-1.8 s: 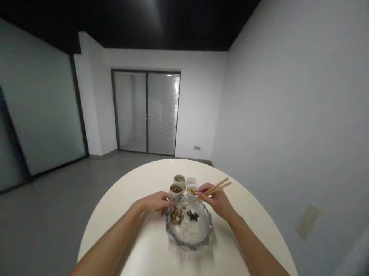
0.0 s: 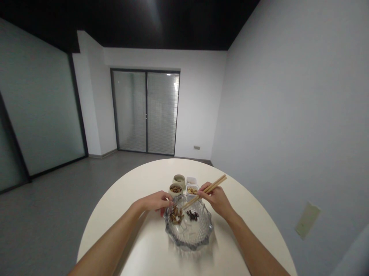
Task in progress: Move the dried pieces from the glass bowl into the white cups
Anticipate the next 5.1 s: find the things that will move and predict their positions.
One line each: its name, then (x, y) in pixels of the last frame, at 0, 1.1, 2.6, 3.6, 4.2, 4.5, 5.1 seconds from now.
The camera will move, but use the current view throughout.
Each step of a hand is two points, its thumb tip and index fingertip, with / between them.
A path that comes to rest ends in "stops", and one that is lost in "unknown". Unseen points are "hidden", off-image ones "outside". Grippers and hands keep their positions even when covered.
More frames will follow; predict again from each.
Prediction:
right hand: (197, 191)/(199, 193) (196, 189)/(196, 189) (196, 193)/(196, 193) (192, 197)/(191, 196) (194, 193)/(195, 192) (197, 187)/(197, 187) (194, 188)/(194, 185)

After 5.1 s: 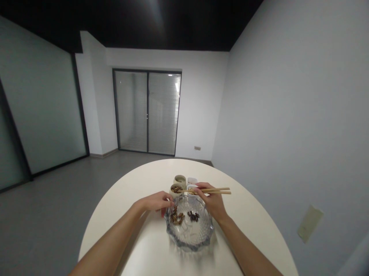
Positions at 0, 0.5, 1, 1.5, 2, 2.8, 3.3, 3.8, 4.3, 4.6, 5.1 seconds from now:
pair of wooden chopsticks: (207, 191) (207, 194) (207, 196) (203, 201) (210, 194) (208, 197) (209, 189) (202, 188) (213, 189) (213, 193) (214, 195)
right hand: (195, 188)/(195, 186) (199, 195)/(197, 196) (197, 196)/(196, 198) (194, 203)/(194, 203) (199, 194)/(199, 194) (198, 197)/(197, 197) (197, 186)/(197, 186) (190, 187)/(190, 187) (199, 189)/(199, 191) (206, 191)/(204, 191) (206, 195)/(204, 195)

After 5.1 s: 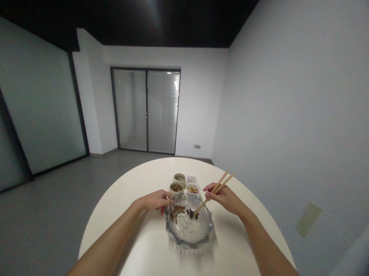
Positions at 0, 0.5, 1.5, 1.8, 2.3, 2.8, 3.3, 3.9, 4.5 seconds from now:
pair of wooden chopsticks: (213, 193) (213, 192) (217, 184) (207, 176) (202, 178) (220, 184) (214, 193) stops
right hand: (205, 193)/(203, 193) (204, 192)/(203, 192) (204, 183)/(204, 182) (196, 174)/(195, 174) (193, 176)/(193, 177) (208, 185)/(208, 186) (205, 194)/(204, 196) stops

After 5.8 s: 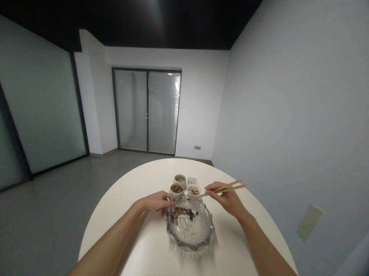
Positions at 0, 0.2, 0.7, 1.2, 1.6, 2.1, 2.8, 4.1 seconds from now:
pair of wooden chopsticks: (219, 190) (217, 183) (204, 176) (208, 178) (209, 192) (204, 197) (200, 199) (203, 193)
small dark dried piece: (192, 198) (186, 188) hidden hidden hidden hidden hidden hidden
right hand: (206, 190)/(205, 190) (204, 182)/(203, 182) (194, 174)/(194, 174) (198, 176)/(197, 177) (200, 191)/(200, 193) (194, 196)/(195, 197) (190, 199)/(190, 200) (192, 189)/(191, 189)

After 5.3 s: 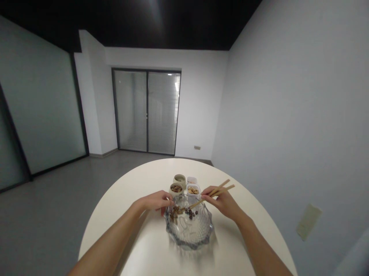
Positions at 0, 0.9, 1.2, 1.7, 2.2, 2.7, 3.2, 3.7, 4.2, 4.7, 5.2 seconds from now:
pair of wooden chopsticks: (211, 195) (210, 196) (215, 189) (203, 175) (206, 177) (206, 192) (202, 197) (210, 191) (204, 192) (213, 188) (213, 190)
small dark dried piece: hidden (186, 209) (184, 195) hidden hidden hidden hidden hidden hidden hidden hidden
right hand: (202, 196)/(201, 196) (201, 198)/(200, 197) (203, 188)/(203, 188) (192, 173)/(192, 174) (195, 175)/(195, 176) (197, 192)/(195, 189) (194, 198)/(192, 195) (198, 192)/(196, 191) (193, 189)/(192, 189) (199, 186)/(199, 187) (205, 189)/(204, 191)

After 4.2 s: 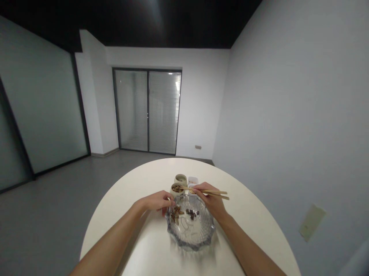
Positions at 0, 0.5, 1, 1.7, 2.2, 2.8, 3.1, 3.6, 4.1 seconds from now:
pair of wooden chopsticks: (206, 192) (215, 189) (215, 191) (212, 194) (213, 194) (213, 178) (206, 174) (206, 177) (211, 187)
small dark dried piece: hidden hidden hidden hidden (193, 213) (186, 182) hidden hidden hidden
right hand: (194, 189)/(193, 190) (201, 186)/(201, 187) (206, 190)/(206, 192) (202, 196)/(203, 197) (202, 195)/(203, 196) (201, 176)/(202, 177) (197, 172)/(197, 172) (197, 175)/(197, 176) (200, 187)/(201, 189)

